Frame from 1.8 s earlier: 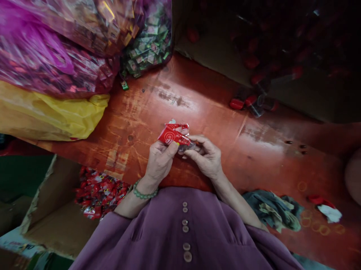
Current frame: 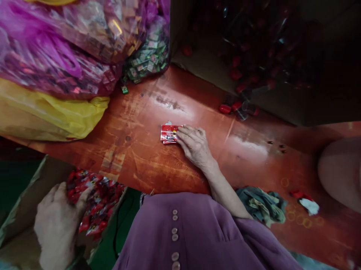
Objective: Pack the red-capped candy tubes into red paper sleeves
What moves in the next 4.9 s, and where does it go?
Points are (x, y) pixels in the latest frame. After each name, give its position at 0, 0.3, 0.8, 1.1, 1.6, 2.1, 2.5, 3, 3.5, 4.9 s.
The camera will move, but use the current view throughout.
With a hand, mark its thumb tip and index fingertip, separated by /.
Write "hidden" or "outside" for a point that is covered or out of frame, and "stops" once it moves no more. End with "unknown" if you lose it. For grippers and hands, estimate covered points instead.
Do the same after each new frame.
red-capped clear candy tube: (250, 110) (250, 110) (250, 110) (250, 110) (250, 110) (250, 110) (248, 107) (248, 125) (248, 148) (257, 160)
red printed sleeve: hidden hidden hidden hidden hidden hidden hidden hidden (180, 142) (203, 161)
red-capped clear candy tube: (240, 110) (240, 110) (240, 110) (240, 110) (240, 110) (240, 110) (238, 107) (213, 128) (210, 132) (210, 132)
right hand: (177, 140)/(173, 134) (178, 139)/(173, 139) (231, 114)/(226, 111) (228, 118)/(220, 118) (281, 137)/(273, 133) (276, 134)/(270, 133) (241, 107)/(248, 103) (213, 129)/(212, 125) (244, 140)/(244, 140) (271, 152)/(256, 147)

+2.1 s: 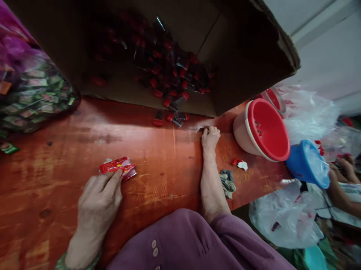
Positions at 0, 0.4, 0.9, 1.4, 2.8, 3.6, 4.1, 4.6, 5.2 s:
red-capped clear candy tube: (182, 116) (180, 116) (184, 131) (190, 151) (199, 158) (180, 184) (174, 188) (175, 190) (170, 184)
red printed sleeve: hidden hidden hidden (127, 179) (159, 185) (161, 192) (158, 199) (153, 194) (156, 182)
red-capped clear candy tube: (174, 120) (172, 118) (159, 145) (158, 149) stops
left hand: (119, 178)/(123, 171) (119, 178)/(123, 174) (121, 177)/(125, 171) (123, 185)/(128, 181) (159, 186)/(160, 187) (163, 192)/(164, 192) (168, 198)/(167, 197) (164, 199)/(160, 187) (170, 191)/(164, 187)
right hand: (206, 128)/(203, 129) (174, 118)/(179, 113) (159, 145)/(157, 142) (184, 146)/(186, 146) (203, 149)/(195, 148) (178, 190)/(175, 186) (171, 194)/(171, 190) (171, 196)/(164, 190) (166, 188)/(162, 177)

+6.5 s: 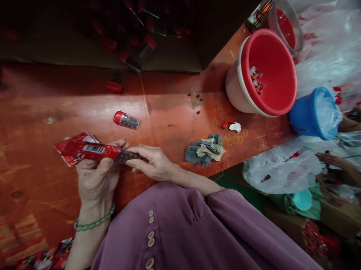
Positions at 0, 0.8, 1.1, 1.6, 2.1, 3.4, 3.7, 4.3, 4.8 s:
red-capped clear candy tube: (124, 156) (124, 155) (117, 173) hidden hidden hidden hidden hidden hidden
red printed sleeve: (99, 151) (105, 154) (102, 169) hidden hidden hidden hidden hidden hidden
red-capped clear candy tube: (127, 120) (127, 120) (127, 120) (127, 120) (127, 120) (127, 119) (131, 119) (142, 127) (153, 126)
crumpled grey-green rag: (204, 150) (204, 150) (204, 150) (204, 150) (202, 150) (197, 159) stops
left hand: (113, 157)/(113, 148) (116, 158)/(122, 161) (114, 178)/(116, 187) unknown
right hand: (125, 162)/(120, 155) (118, 169)/(122, 151) (104, 198)/(119, 174) (159, 150)/(158, 150) (212, 151)/(212, 141) (125, 127)/(126, 119) (126, 127)/(123, 114) (129, 137)/(135, 123) (144, 136)/(147, 123)

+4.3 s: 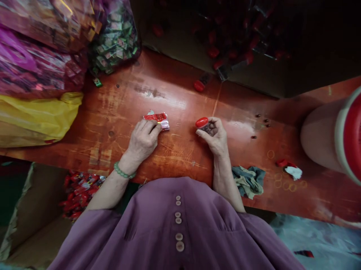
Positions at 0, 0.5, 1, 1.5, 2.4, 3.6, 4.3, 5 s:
red-capped clear candy tube: (206, 126) (214, 130) (206, 131) (187, 125) (179, 111) (174, 112) (169, 144) (167, 144)
red printed sleeve: hidden hidden hidden hidden (154, 119) (147, 133) (155, 148) (153, 152)
left hand: (160, 128)/(163, 127) (159, 126)/(162, 123) (161, 126)/(164, 126) (163, 126)/(160, 128) (157, 127)/(159, 129) (146, 138)/(147, 136) (154, 147)/(154, 148) (159, 150)/(160, 154)
right hand: (196, 130)/(205, 121) (206, 135)/(213, 125) (202, 136)/(203, 124) (183, 128)/(184, 118) (176, 112)/(177, 109) (168, 118)/(169, 111) (166, 147)/(158, 144) (159, 149)/(154, 143)

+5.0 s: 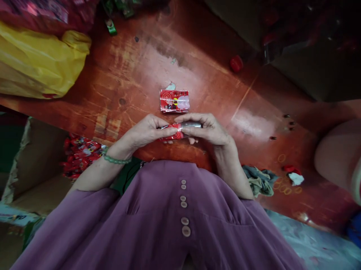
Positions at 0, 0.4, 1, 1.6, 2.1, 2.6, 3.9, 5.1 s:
red-capped clear candy tube: (188, 127) (189, 121) (186, 119) (186, 116) (184, 117) (187, 112) (184, 108) hidden
red printed sleeve: (171, 133) (171, 120) (168, 112) (165, 105) (170, 103) (167, 97) (177, 106) hidden
left hand: (179, 131)/(176, 136) (171, 121)/(176, 120) (178, 113)/(179, 117) (180, 114)/(178, 110) (185, 114)/(187, 108) (178, 101)/(178, 104) (189, 111)/(193, 112) (175, 115)/(183, 99)
right hand: (181, 130)/(174, 122) (186, 120)/(181, 113) (183, 119)/(179, 109) (185, 121)/(180, 110) (188, 119)/(179, 118) (184, 119)/(184, 108) (187, 119)/(190, 110) (184, 109)/(178, 106)

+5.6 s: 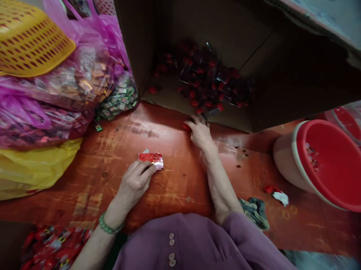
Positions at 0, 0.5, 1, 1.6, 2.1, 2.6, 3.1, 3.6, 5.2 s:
red-capped clear candy tube: (188, 126) (179, 152) (181, 165) (176, 179) (172, 177) (169, 179) (167, 175) (160, 176) (41, 253)
red printed sleeve: hidden hidden (154, 163) (159, 173) (159, 175) (159, 175) (150, 172) (140, 167) (40, 251)
left hand: (151, 170)/(159, 166) (152, 166)/(154, 167) (155, 167)/(155, 168) (162, 178)/(162, 176) (161, 182)/(164, 180) (162, 183)/(165, 178) (155, 178)/(159, 176) (152, 169)/(151, 168) (64, 249)/(55, 245)
right hand: (192, 128)/(184, 123) (177, 150)/(176, 141) (180, 162)/(177, 155) (173, 173)/(167, 167) (170, 172)/(166, 170) (164, 172)/(160, 171) (161, 177)/(163, 164) (159, 181)/(157, 175) (161, 169)/(156, 164)

